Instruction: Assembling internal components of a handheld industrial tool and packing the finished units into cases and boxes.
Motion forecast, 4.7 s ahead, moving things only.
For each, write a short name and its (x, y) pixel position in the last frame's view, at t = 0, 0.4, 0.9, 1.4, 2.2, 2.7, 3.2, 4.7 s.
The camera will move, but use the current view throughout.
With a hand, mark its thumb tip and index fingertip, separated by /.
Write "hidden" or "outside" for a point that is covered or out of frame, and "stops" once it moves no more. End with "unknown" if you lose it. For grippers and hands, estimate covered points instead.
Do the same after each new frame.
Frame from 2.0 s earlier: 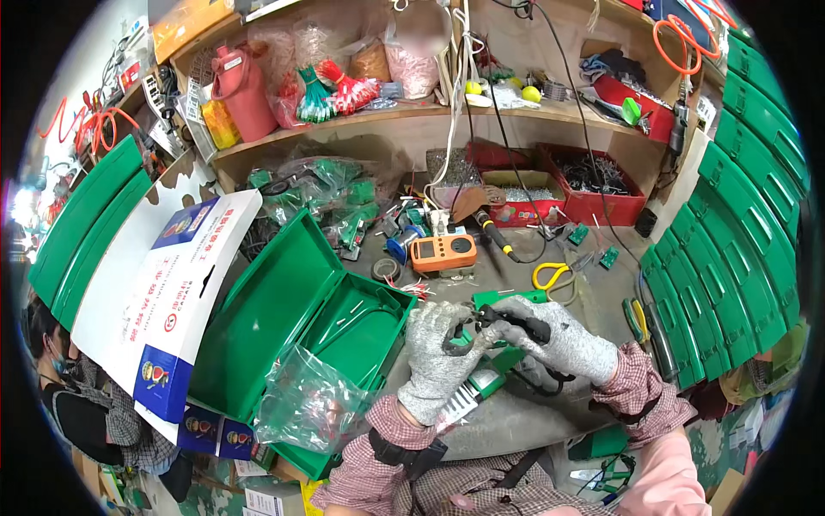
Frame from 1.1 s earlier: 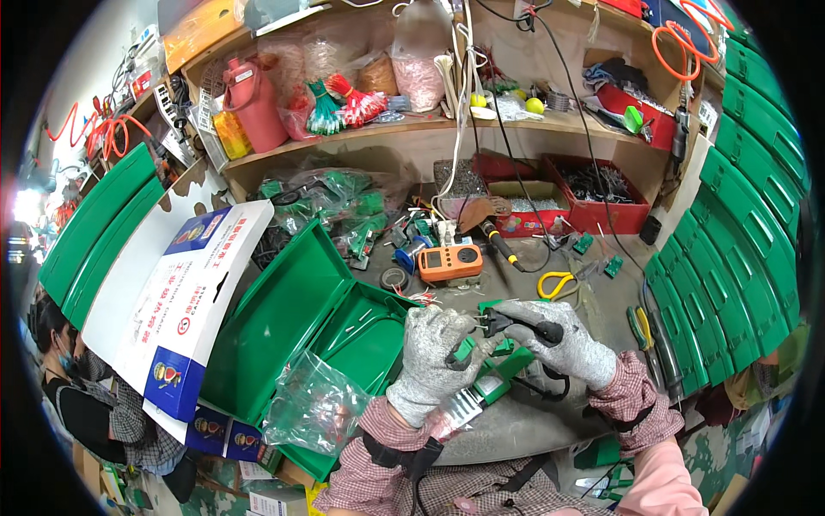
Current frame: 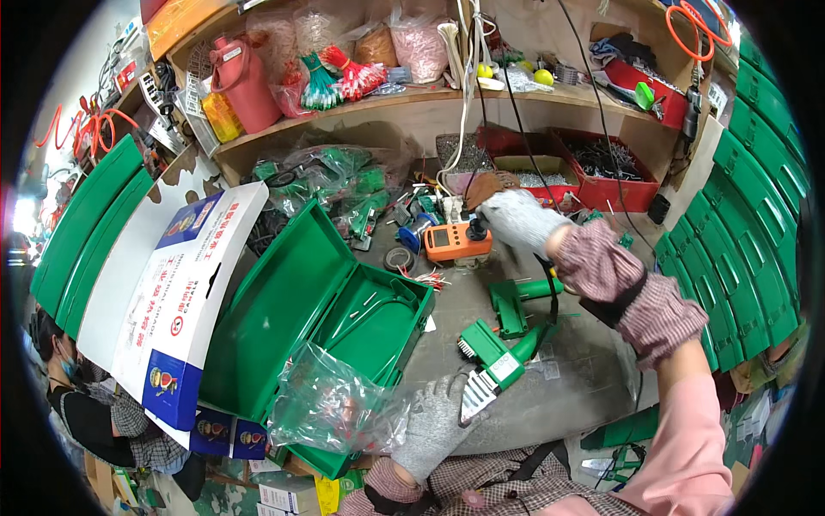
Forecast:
black power cord with plug: (547, 268) (510, 252) (516, 267) (522, 261) (470, 240) stops
right hand: (494, 221)/(493, 220) (472, 217)/(472, 215) (471, 221)/(467, 217) (475, 232)/(469, 215) (527, 378)/(499, 359) (530, 382)/(498, 365) (525, 387)/(498, 366) (525, 388)/(497, 366)

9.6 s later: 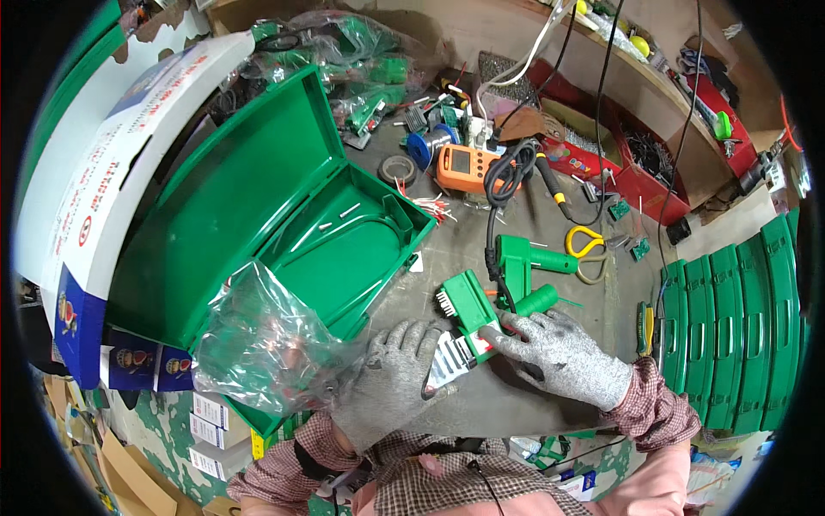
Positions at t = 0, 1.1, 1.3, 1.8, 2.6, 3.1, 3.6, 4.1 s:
green welding tool with metal heating plate: (468, 343) (457, 321) (466, 349) (477, 401) (468, 392) (467, 388) (450, 397) (449, 396)
black power cord with plug: (508, 174) (546, 196) (615, 259) (616, 339) (620, 366) stops
small screwdriver with green and orange handle: hidden hidden (449, 271) (449, 271) (519, 314) (562, 341) (483, 390) (478, 393)
clear plastic bag: (266, 343) (272, 334) (268, 345) (290, 349) (272, 325) (302, 338) (284, 332) (281, 331)
left hand: (451, 388)/(440, 326) (439, 359)/(426, 315) (433, 372)/(423, 330) (428, 407)/(457, 369) (435, 300)/(437, 272) (503, 399)/(512, 326) (459, 441)/(486, 347) (454, 440)/(482, 345)
right hand: (517, 366)/(489, 332) (502, 186)/(494, 143) (559, 152)/(575, 115) (614, 281)/(631, 276) (550, 257)/(551, 230) (560, 357)/(564, 323) (521, 433)/(515, 390) (514, 436)/(511, 394)

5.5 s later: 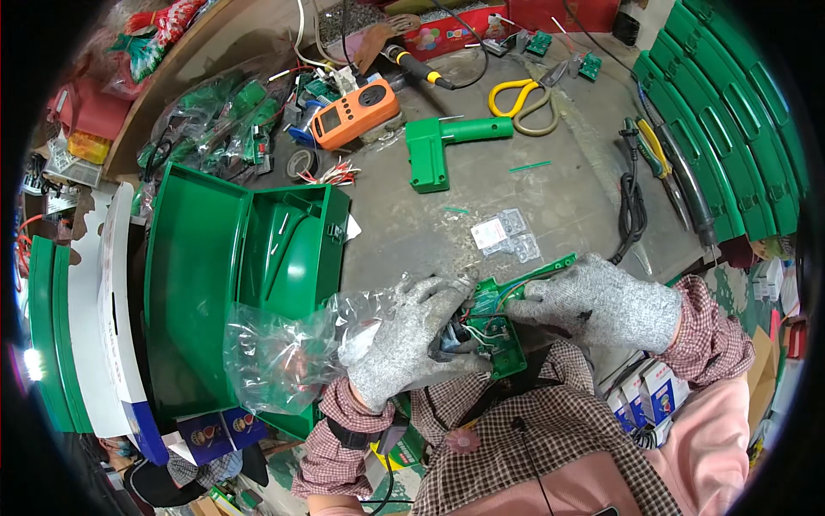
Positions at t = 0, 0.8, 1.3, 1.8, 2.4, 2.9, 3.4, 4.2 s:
green welding tool with metal heating plate: (482, 328) (476, 337) (475, 338) (464, 328) (467, 326) (473, 328) (484, 334) (488, 333)
left hand: (477, 372)/(462, 278) (476, 381)/(465, 294) (476, 382)/(461, 290) (472, 381)/(456, 277) (479, 376)/(457, 272) (484, 379)/(461, 275) (480, 377)/(474, 292) (484, 381)/(483, 294)
right hand: (552, 327)/(519, 312) (541, 327)/(509, 304) (537, 330)/(522, 311) (523, 344)/(510, 335) (511, 335)/(500, 318) (523, 329)/(501, 325) (547, 336)/(515, 316) (555, 328)/(526, 315)

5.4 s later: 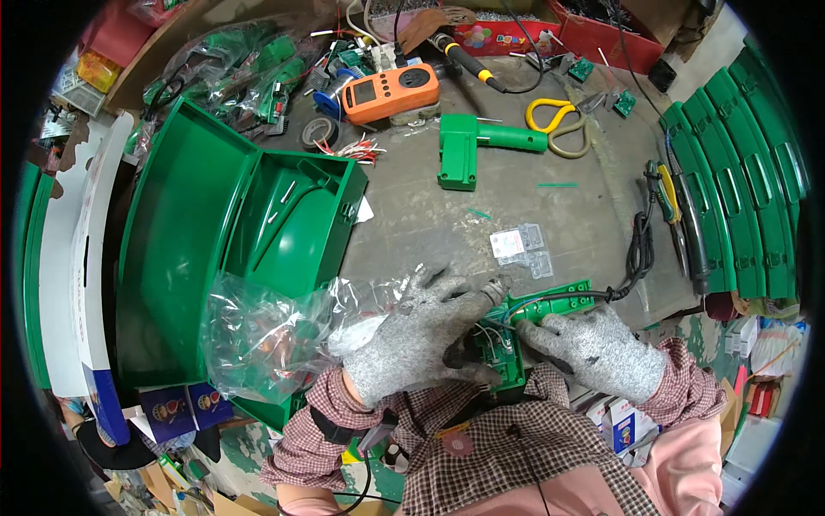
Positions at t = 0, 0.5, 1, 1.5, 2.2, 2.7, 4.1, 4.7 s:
green welding tool with metal heating plate: (495, 339) (493, 332) (492, 334) (492, 335) (494, 332) (468, 313) (479, 306) (489, 299)
black power cord with plug: (639, 248) (639, 248) (639, 248) (639, 248) (634, 253) (625, 230) (617, 166) (617, 166)
small screwdriver with green and orange handle: (511, 328) (511, 337) (518, 328) (510, 320) (565, 168) (565, 168) (542, 202) hidden
clear plastic bag: (281, 335) (282, 338) (282, 338) (283, 337) (279, 334) (313, 336) (318, 335) (321, 326)
left hand: (483, 381)/(499, 287) (486, 382)/(486, 276) (480, 381)/(484, 281) (484, 382)/(493, 292) (470, 330)/(492, 282) (556, 349)/(560, 286) (553, 322)/(531, 283) (571, 319)/(547, 276)
right hand: (549, 355)/(528, 330) (552, 357)/(536, 339) (560, 351)/(536, 326) (553, 335)/(526, 317) (607, 318)/(596, 299) (596, 287)/(591, 269) (561, 213)/(550, 183) (509, 147)/(493, 109)

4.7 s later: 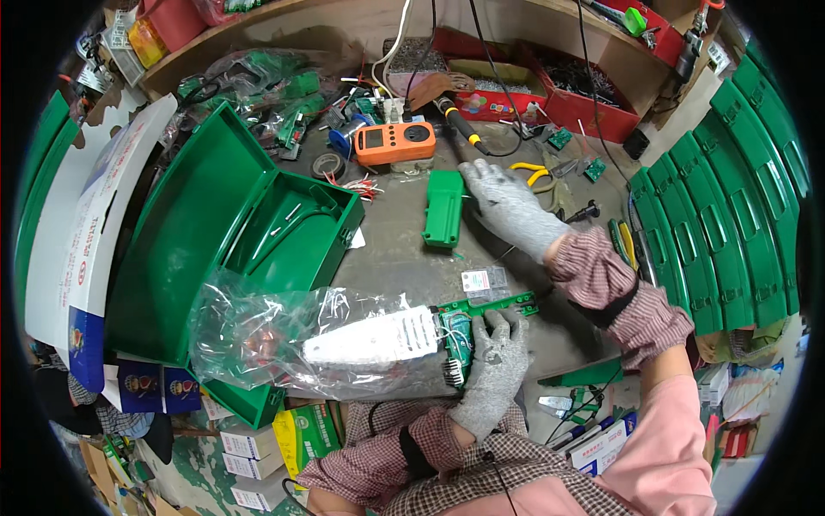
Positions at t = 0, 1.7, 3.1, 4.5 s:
green welding tool with metal heating plate: (451, 332) (433, 327) (434, 332) (424, 321)
green plastic housing cover: (446, 203) (459, 333) (459, 333) (513, 304)
black electric screwdriver: (643, 255) (643, 255) (643, 255) (632, 234)
clear plastic bag: (297, 341) (279, 333) (280, 336) (288, 335)
left hand: (525, 353)/(504, 313) (439, 383)/(451, 346) (452, 394)/(445, 306) (513, 323)/(511, 292)
right hand: (478, 201)/(468, 168) (463, 360)/(463, 282) (517, 323)/(510, 290) (697, 225)/(631, 182)

